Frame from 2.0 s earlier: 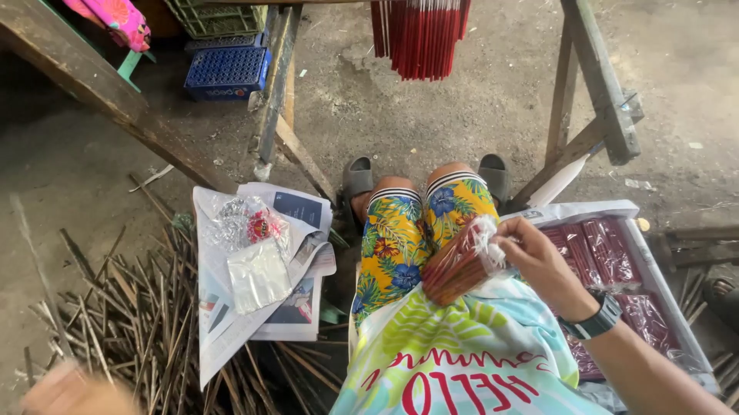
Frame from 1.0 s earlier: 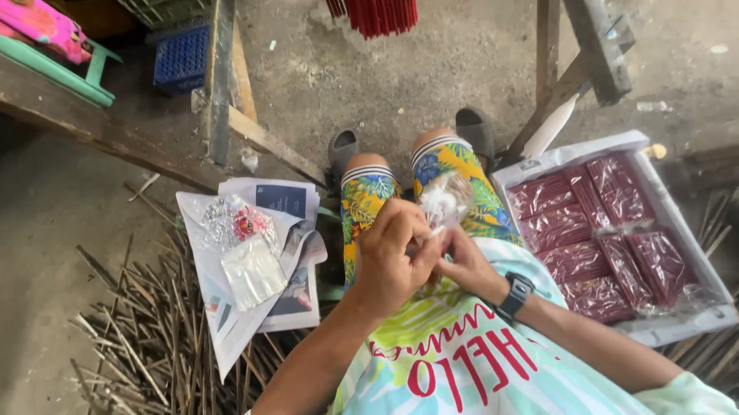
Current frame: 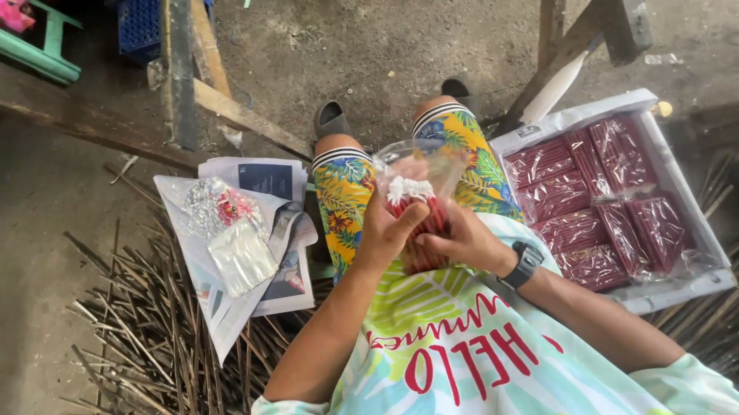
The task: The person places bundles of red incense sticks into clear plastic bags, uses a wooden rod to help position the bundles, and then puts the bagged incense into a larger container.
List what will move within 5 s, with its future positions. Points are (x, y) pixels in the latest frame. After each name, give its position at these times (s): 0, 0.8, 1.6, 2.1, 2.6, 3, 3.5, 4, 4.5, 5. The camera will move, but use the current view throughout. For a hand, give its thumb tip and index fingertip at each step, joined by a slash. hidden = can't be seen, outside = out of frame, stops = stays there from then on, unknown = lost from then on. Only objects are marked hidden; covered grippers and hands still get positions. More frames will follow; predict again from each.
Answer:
bagged bundle of red sticks: (418, 219) (697, 163) (678, 201) (670, 219) (585, 165) (549, 160) (540, 158) (533, 154) (532, 159) (534, 163)
left hand: (430, 206)/(418, 180) (374, 177)/(374, 174) (409, 211)/(401, 210) (411, 208)/(404, 208) (415, 204)/(407, 206) (416, 195)/(409, 195) (420, 185)/(412, 187) stops
right hand: (417, 243)/(423, 215) (714, 176)/outside unknown

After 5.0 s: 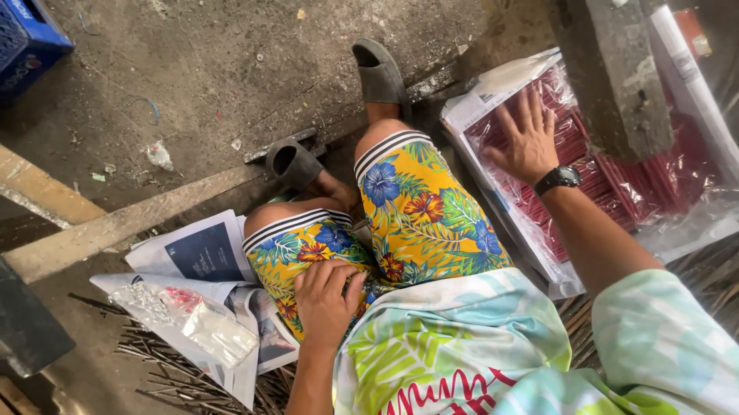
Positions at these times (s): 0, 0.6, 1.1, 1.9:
left hand: (365, 272)/(356, 273) (364, 275)/(357, 275) (370, 290)/(361, 289) (385, 301)/(372, 295)
right hand: (486, 151)/(500, 104) (503, 134)/(520, 100) (608, 184)/(664, 159) (626, 176)/(680, 147)

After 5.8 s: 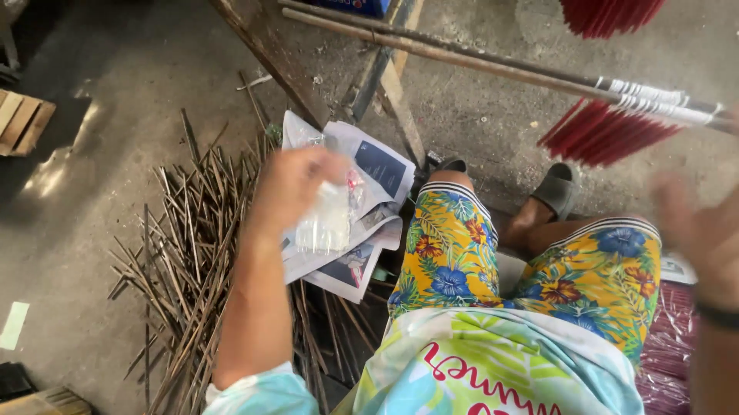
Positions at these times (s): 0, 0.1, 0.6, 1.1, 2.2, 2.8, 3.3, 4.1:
clear plastic bag: (326, 207) (388, 236) (553, 286) (543, 244) (558, 227) (569, 217) (576, 251) (572, 254)
bundle of red sticks with white ends: (618, 133) (618, 133) (618, 133) (618, 133) (618, 133) (618, 133) (618, 133) (630, 150)
light brown wooden rod: (543, 78) (543, 78) (543, 78) (543, 78) (543, 78) (543, 78) (637, 83) (619, 89)
left hand: (341, 162)/(343, 176) (428, 204)/(422, 222) (553, 277)/(542, 262) (479, 201)/(486, 209) (583, 277)/(570, 264) (554, 212)/(542, 212) (598, 82)/(584, 101) (633, 112)/(634, 96)
right hand: (621, 202)/(683, 121) (526, 249)/(572, 177) (603, 257)/(595, 293) (622, 281)/(608, 264) (600, 267)/(590, 279) (621, 268)/(627, 263) (604, 278)/(607, 270) (602, 278)/(605, 274)

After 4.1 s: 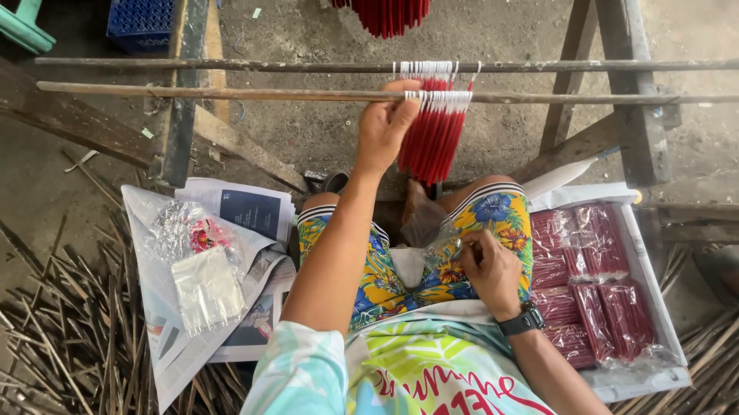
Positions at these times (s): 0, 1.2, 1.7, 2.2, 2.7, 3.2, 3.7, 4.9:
clear plastic bag: (436, 234) (452, 257) (448, 234) (447, 218) (427, 201) (441, 176) (445, 173) (439, 182)
bundle of red sticks with white ends: (434, 136) (450, 175) (447, 161) (450, 149) (442, 142) (447, 141) (450, 143) (454, 125)
bundle of red sticks with white ends: (430, 81) (430, 81) (430, 81) (430, 81) (430, 81) (429, 92) (407, 124) (402, 125)
dark wooden rod: (388, 67) (388, 67) (388, 67) (388, 67) (388, 67) (388, 67) (388, 67) (370, 69)
left hand: (419, 106)/(418, 90) (471, 179)/(475, 160) (467, 175)/(464, 164) (441, 218)/(435, 209) (419, 199)/(416, 194) (456, 99)/(465, 78) (439, 123)/(435, 116) (417, 106)/(399, 96)
right hand: (465, 246)/(466, 242) (465, 222)/(461, 225) (466, 207)/(461, 212) (463, 189)/(462, 194) (434, 199)/(437, 189) (452, 199)/(450, 193) (457, 193)/(453, 190) (432, 195)/(423, 178)

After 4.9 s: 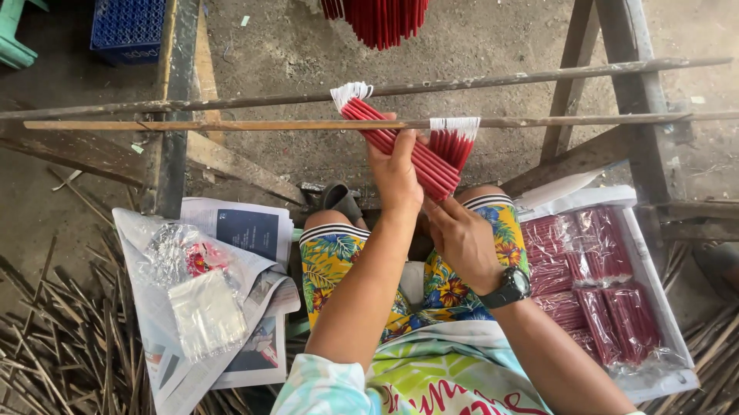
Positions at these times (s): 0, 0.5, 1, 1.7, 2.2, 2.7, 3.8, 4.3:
clear plastic bag: (439, 205) (437, 205) (428, 201) (420, 176) outside outside (431, 382) (425, 394)
bundle of red sticks with white ends: (453, 148) (453, 149) (449, 154) (429, 167) outside outside (432, 385) (428, 396)
bundle of red sticks with white ends: (398, 144) (401, 146) (407, 150) (412, 156) (446, 374) outside (432, 353) (427, 362)
light brown wooden rod: (381, 124) (381, 124) (381, 124) (404, 116) (395, 398) outside (426, 410) outside
dark wooden rod: (364, 91) (371, 93) (380, 109) (383, 100) (357, 311) (346, 395) outside hidden
left hand: (414, 128)/(395, 117) (423, 134)/(405, 127) (417, 173)/(397, 144) (328, 109)/(320, 101) (346, 345)/(302, 329) outside outside outside/(384, 382)
right hand: (432, 218)/(423, 201) (432, 215)/(425, 213) (437, 194)/(440, 194) (465, 150)/(457, 146) outside outside/(421, 410) (454, 352)/(464, 338) (444, 360)/(449, 349)

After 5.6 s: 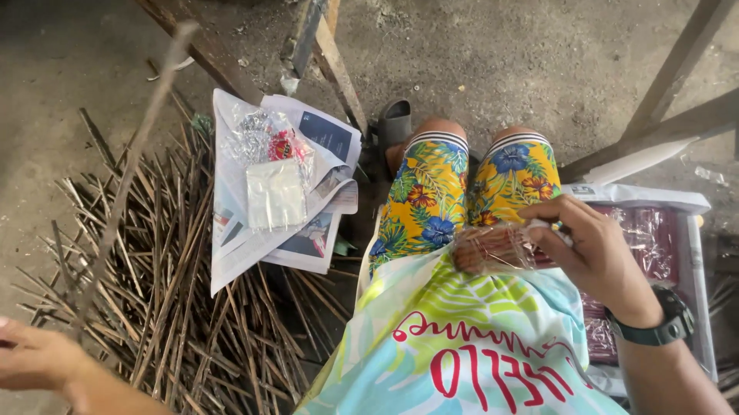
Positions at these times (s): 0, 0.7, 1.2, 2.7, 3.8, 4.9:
clear plastic bag: (499, 248) (541, 223) (568, 217) (490, 210) outside (584, 267)
bundle of red sticks with white ends: (497, 251) (536, 228) (556, 223) (492, 219) outside (577, 267)
bundle of red sticks with white ends: (494, 243) (532, 224) (551, 218) (483, 215) outside (576, 260)
right hand: (531, 231)/(526, 216) (578, 233)/(563, 171) (593, 226)/(557, 198) (500, 224)/(495, 220) outside (593, 262)/(595, 272)

